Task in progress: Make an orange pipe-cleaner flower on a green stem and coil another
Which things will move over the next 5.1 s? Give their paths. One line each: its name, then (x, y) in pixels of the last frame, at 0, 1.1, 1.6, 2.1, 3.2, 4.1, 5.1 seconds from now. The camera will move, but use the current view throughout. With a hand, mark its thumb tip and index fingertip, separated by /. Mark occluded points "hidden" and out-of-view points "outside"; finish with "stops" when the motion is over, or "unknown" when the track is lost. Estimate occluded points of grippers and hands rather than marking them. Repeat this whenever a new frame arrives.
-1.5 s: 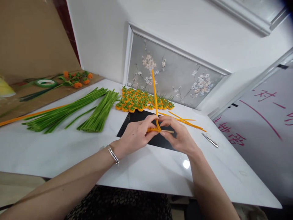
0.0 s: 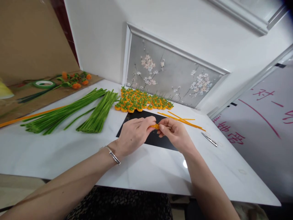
left hand: (153, 126)/(155, 122) (152, 128)/(155, 128) (154, 129)/(156, 126) (158, 133)/(160, 129) (156, 129)/(157, 124) (159, 131)/(162, 134) (157, 131)/(155, 134)
right hand: (159, 125)/(159, 127) (158, 129)/(157, 127) (158, 129)/(156, 125) (164, 126)/(159, 126) (166, 124)/(162, 125) (173, 121)/(164, 120) (171, 121)/(163, 120)

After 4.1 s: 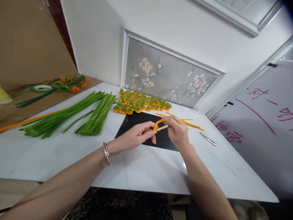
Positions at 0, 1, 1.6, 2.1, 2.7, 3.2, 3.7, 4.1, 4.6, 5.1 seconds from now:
orange pipe cleaner: (156, 127) (154, 127) (154, 126) (155, 125) (152, 128) (151, 127) (157, 135) (153, 130) (153, 131) (155, 134)
thin wooden stick: (160, 128) (159, 128) (159, 126) (159, 125) (157, 126) (155, 124) (161, 138) (159, 129) (155, 130) (161, 136)
left hand: (156, 132)/(159, 135) (154, 132)/(153, 135) (154, 132)/(156, 131) (152, 130)/(156, 130) (152, 131)/(152, 130) (148, 128)/(151, 127) (153, 139)/(151, 144) (152, 132)/(155, 126) (152, 132)/(155, 131) (156, 141)/(157, 130)
right hand: (169, 122)/(161, 121) (168, 122)/(161, 121) (168, 122)/(161, 121) (169, 121)/(163, 120) (160, 129)/(155, 130) (161, 129)/(157, 131) (159, 127)/(158, 129) (158, 136)/(161, 142) (159, 134)/(158, 137) (159, 130)/(158, 132)

